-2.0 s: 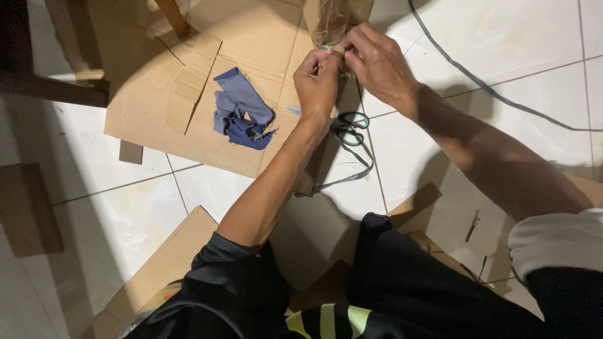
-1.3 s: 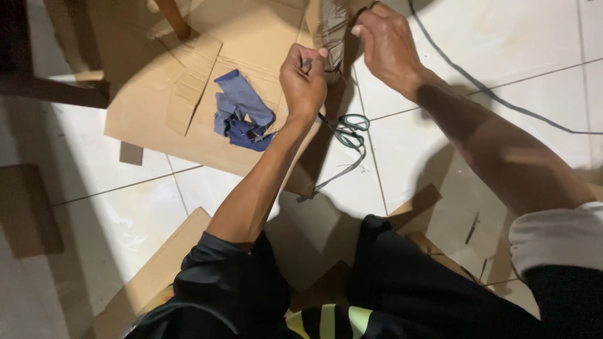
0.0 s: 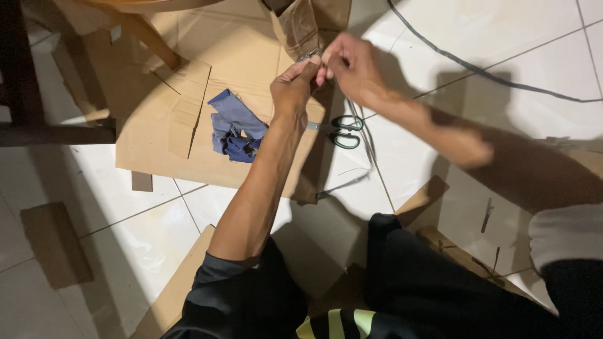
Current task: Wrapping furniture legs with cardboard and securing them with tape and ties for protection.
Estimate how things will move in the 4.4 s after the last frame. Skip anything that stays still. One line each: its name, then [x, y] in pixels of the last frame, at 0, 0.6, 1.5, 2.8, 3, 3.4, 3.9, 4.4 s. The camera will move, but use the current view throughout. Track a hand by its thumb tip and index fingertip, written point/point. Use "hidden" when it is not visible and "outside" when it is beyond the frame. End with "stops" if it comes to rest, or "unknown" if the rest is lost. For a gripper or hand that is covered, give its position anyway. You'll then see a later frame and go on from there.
green-handled scissors: [334, 130] [334, 130] [334, 130] [334, 130] [334, 130] [334, 130] [335, 127] [360, 137]
gray plastic tie strip: [362, 122] [342, 149] [326, 50] [345, 89] [348, 102] [340, 103] [311, 111] [280, 135]
left hand: [318, 60]/[317, 58] [314, 55]/[317, 62] [308, 60]/[305, 63] [301, 63]/[297, 63] [312, 68]/[316, 66] [320, 54]/[321, 55] [314, 71]/[319, 68] [282, 86]/[288, 88]
right hand: [330, 53]/[327, 60] [324, 67]/[325, 65] [317, 52]/[322, 60] [335, 49]/[334, 50] [334, 58]/[332, 60] [332, 67]/[330, 75] [352, 140]/[353, 128] [385, 146]/[388, 145]

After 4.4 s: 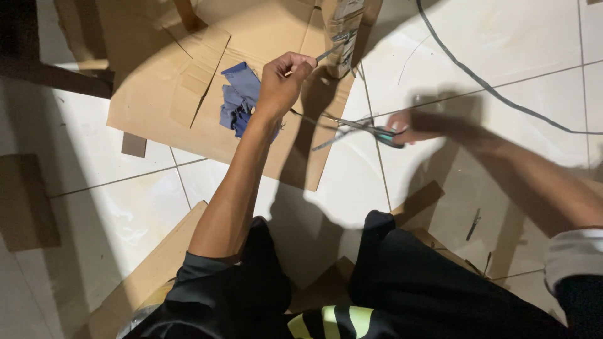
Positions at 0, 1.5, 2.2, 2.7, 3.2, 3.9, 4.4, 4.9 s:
green-handled scissors: [371, 130] [362, 74] [369, 111] [373, 101] [376, 91] stops
gray plastic tie strip: [300, 113] [288, 140] [298, 166] outside outside outside outside [417, 13]
left hand: [311, 62]/[316, 65] [310, 82]/[312, 85] [342, 110]/[342, 108] outside outside outside unknown
right hand: [393, 143]/[395, 142] [372, 100]/[377, 102] [319, 148]/[316, 132] [463, 9]/[446, 37] outside outside outside outside/[421, 4]

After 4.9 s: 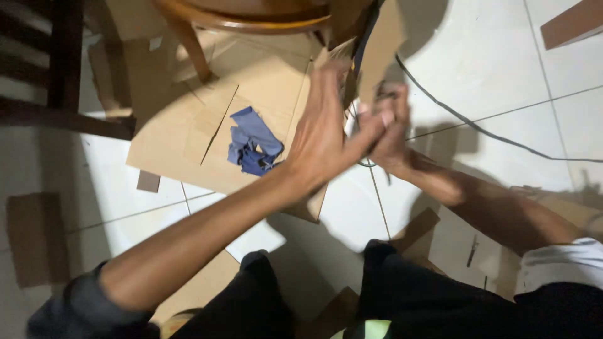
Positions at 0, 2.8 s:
gray plastic tie strip: [379, 99] [368, 106]
small cardboard wrapping piece: [381, 47] [328, 78]
left hand: [385, 113]/[352, 65] [332, 76]/[317, 55]
right hand: [400, 90]/[381, 93] [312, 65]/[321, 70]

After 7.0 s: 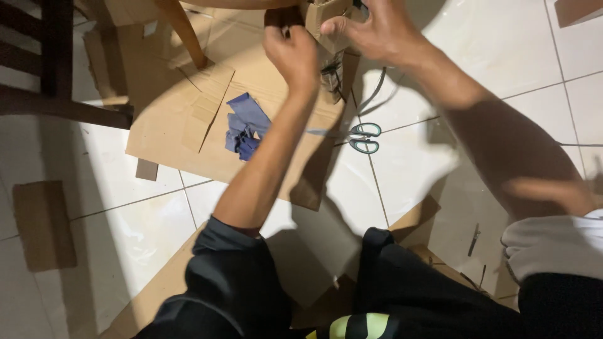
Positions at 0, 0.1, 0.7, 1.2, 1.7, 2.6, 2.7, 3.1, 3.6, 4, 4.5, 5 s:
gray plastic tie strip: [380, 83] [376, 84] [322, 59] [326, 60] [325, 33] [293, 57] [291, 54] [267, 50] [319, 97] [317, 45] [323, 38] [322, 51]
small cardboard wrapping piece: [326, 21] [326, 21] [329, 22] [327, 19] [319, 26] [324, 14] [323, 14] [322, 11] [322, 9] [326, 13] [324, 16] [324, 21]
left hand: [290, 27]/[297, 16] [287, 26]/[297, 32] [320, 47]/[320, 46] [324, 47]/[321, 45] [311, 49]/[312, 40] [318, 55]/[315, 51] [320, 56]/[319, 54] [317, 55]/[316, 65] [293, 48]/[306, 26] [311, 41]/[309, 41] [326, 28]/[329, 54] [308, 55]/[314, 70]

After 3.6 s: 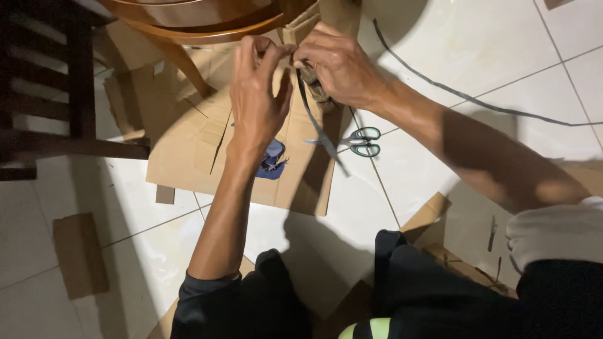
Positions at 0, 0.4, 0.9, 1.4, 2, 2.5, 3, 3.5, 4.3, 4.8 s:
gray plastic tie strip: [309, 108] [301, 62] [307, 55] [305, 67] [277, 58] [305, 79] [296, 50] [306, 45] [300, 49] [297, 55]
left hand: [280, 67]/[288, 48] [296, 59]/[293, 60] [307, 46]/[314, 69] [292, 73]/[300, 85] [231, 77]/[244, 89] [302, 79]/[293, 73] [282, 58]/[285, 72] [296, 40]/[287, 63] [290, 52]/[289, 66] [290, 57]/[284, 69]
right hand: [312, 49]/[298, 61] [311, 65]/[311, 62] [310, 58]/[328, 70] [316, 61]/[323, 66] [332, 33]/[335, 37] [329, 50]/[329, 55] [344, 41]/[331, 48] [329, 35]/[331, 45] [317, 52]/[322, 50] [304, 73]/[305, 71]

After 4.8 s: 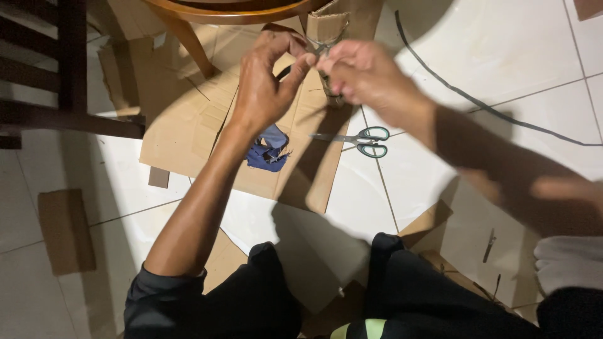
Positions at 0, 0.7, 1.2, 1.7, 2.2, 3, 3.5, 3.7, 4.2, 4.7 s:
gray plastic tie strip: [318, 52] [322, 43] [357, 55] [339, 50] [321, 83] [309, 30] [318, 37] [320, 37] [325, 37] [340, 38]
left hand: [312, 54]/[303, 67] [318, 56]/[310, 65] [318, 51]/[322, 57] [328, 55]/[323, 52] [324, 52]/[326, 49] [315, 50]/[318, 49] [314, 52]/[314, 41] [321, 53]/[315, 42] [312, 45]/[309, 45] [306, 50]/[303, 50]
right hand: [323, 71]/[325, 70] [341, 53]/[343, 50] [321, 68]/[313, 73] [346, 55]/[344, 45] [335, 48]/[330, 45] [323, 60]/[322, 46] [321, 44]/[323, 42] [325, 41]/[322, 42] [344, 33]/[334, 37] [349, 32]/[345, 35]

